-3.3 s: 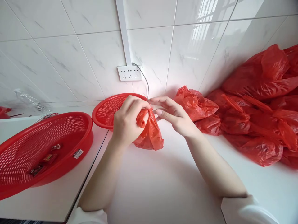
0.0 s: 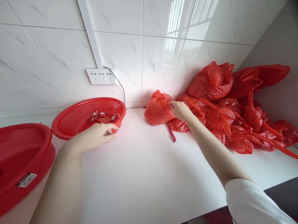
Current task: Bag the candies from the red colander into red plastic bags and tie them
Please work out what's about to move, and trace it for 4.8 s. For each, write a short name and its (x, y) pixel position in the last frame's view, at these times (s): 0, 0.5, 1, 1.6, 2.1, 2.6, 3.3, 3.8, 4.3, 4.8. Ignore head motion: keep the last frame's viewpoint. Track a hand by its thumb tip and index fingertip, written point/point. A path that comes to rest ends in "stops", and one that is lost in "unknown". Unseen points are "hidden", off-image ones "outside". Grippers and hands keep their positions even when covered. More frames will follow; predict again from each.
red bag stuffed with plastic bags: (159, 109) (152, 112) (148, 122) (154, 135) (155, 115) (158, 106) stops
red plastic bag with handles: hidden hidden hidden (147, 114) (133, 118) (118, 122) (115, 125) (119, 133) (134, 142) (153, 159)
left hand: (118, 136)/(119, 134) (123, 134)/(125, 130) (142, 132)/(143, 119) (151, 133)/(147, 115) unknown
right hand: (171, 106)/(168, 107) (150, 120)/(152, 117) (149, 109)/(161, 112) (170, 102)/(162, 105) (153, 127)/(147, 126) (143, 126)/(139, 119) (138, 133)/(134, 119) (153, 130)/(153, 132) (149, 137)/(149, 139) (151, 126)/(164, 130)

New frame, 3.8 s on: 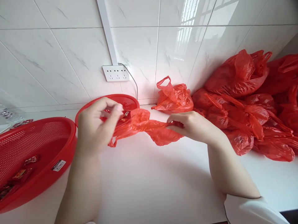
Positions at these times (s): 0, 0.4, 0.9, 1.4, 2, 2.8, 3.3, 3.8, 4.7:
red plastic bag with handles: (147, 127) (156, 137) (177, 156) (164, 130) (155, 142) (152, 160) (147, 163) stops
red plastic colander: (108, 110) (108, 110) (108, 110) (108, 110) (108, 110) (108, 110) (110, 118) (112, 114) (122, 105)
left hand: (116, 107)/(119, 113) (153, 137)/(155, 142) (151, 152)/(148, 148) (143, 144)/(141, 146) (137, 152)/(135, 152) (130, 166)/(149, 149) (112, 125)/(126, 135) (121, 138)/(121, 136) (128, 144)/(132, 140)
right hand: (171, 126)/(171, 128) (167, 133)/(166, 134) (167, 122)/(182, 127) (193, 112)/(207, 120) (156, 138)/(156, 136) unknown

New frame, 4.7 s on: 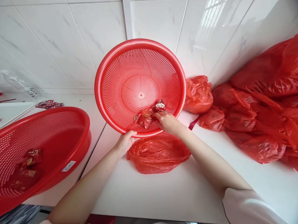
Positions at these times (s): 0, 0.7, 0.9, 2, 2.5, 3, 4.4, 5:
red plastic colander: (140, 88) (135, 88) (131, 87) (134, 88) (141, 88) (142, 87) (140, 86) (147, 84)
small red candy packet: hidden (156, 118) (157, 121) (160, 145) stops
red candy packet with white circles: hidden hidden hidden (149, 127) (170, 152) stops
large red and gold candy packet: (146, 118) (146, 118) (146, 118) (146, 118) (146, 118) (148, 122) (148, 123) (149, 125)
left hand: (138, 132)/(142, 129) (135, 129)/(139, 123) (134, 128)/(139, 123) (137, 130)/(145, 126) (139, 132)/(146, 125) (138, 131)/(144, 123) (138, 131)/(145, 127) (140, 133)/(144, 125)
right hand: (156, 121)/(153, 117) (157, 124)/(153, 116) (158, 128)/(155, 120) (151, 127)/(146, 125) (150, 128)/(148, 122) (150, 128)/(147, 124) (158, 123)/(148, 124) (155, 125)/(151, 116)

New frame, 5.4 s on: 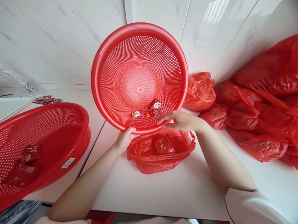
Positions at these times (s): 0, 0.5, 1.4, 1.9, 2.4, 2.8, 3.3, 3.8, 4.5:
red plastic colander: (140, 79) (141, 78) (145, 77) (151, 81) (137, 72) (136, 73) (148, 80) (138, 78) (153, 85)
dark red candy packet with white emblem: (155, 112) (156, 114) (152, 140) (144, 150) stops
small red and yellow candy: (148, 114) hidden hidden (147, 119) (156, 113) (161, 132) (154, 149) stops
dark red patterned candy packet: hidden hidden hidden hidden (148, 113) (148, 113) (154, 121) (157, 117) hidden
red candy with gold end: (137, 114) (137, 114) (137, 114) (137, 114) (137, 114) (137, 114) (137, 114) (137, 114) (145, 120)
right hand: (165, 125)/(157, 125) (154, 124)/(146, 120) (153, 118)/(152, 123) (148, 123)/(146, 122) (156, 117)/(155, 114) (163, 127)/(161, 130) (154, 123)/(151, 122) (155, 112)/(156, 118) (150, 125)/(143, 119)

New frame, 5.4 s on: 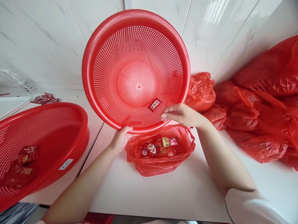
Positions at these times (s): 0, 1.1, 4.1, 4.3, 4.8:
red plastic bag with handles: (160, 152) (160, 152) (160, 152) (160, 152) (170, 138)
red plastic colander: (136, 73) (128, 78) (29, 129) stops
left hand: (134, 128)/(141, 123) (129, 124)/(132, 121) (117, 129)/(117, 130) (130, 147)/(122, 152) (124, 112)/(119, 116)
right hand: (164, 118)/(161, 119) (164, 124)/(156, 114) (135, 133)/(124, 121) (178, 134)/(173, 120) (236, 79)/(232, 71)

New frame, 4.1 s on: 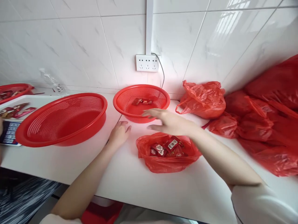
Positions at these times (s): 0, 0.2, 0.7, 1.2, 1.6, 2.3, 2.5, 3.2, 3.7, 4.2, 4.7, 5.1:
red plastic bag with handles: (168, 153) (168, 153) (175, 126) (182, 107) (165, 120) (159, 128) (158, 127) (167, 131) (164, 125) (163, 124) (178, 116) (175, 130)
left hand: (132, 126)/(131, 127) (143, 142)/(135, 146) (145, 108)/(141, 112) (145, 88)/(142, 65) (178, 107)/(176, 82) (173, 99)/(173, 113) (170, 93)/(175, 98) (168, 109)/(176, 105) (165, 102)/(163, 103) (149, 102)/(154, 105) (134, 104)/(139, 98) (148, 116)/(149, 112)
right hand: (150, 128)/(142, 117) (187, 134)/(183, 122) (243, 86)/(240, 80) (222, 84)/(246, 54) (195, 101)/(189, 87) (172, 111)/(172, 109) (182, 108)/(183, 105) (176, 117)/(176, 119) (173, 106)/(170, 104) (187, 91)/(184, 107) (221, 84)/(214, 102) (207, 100)/(211, 103)

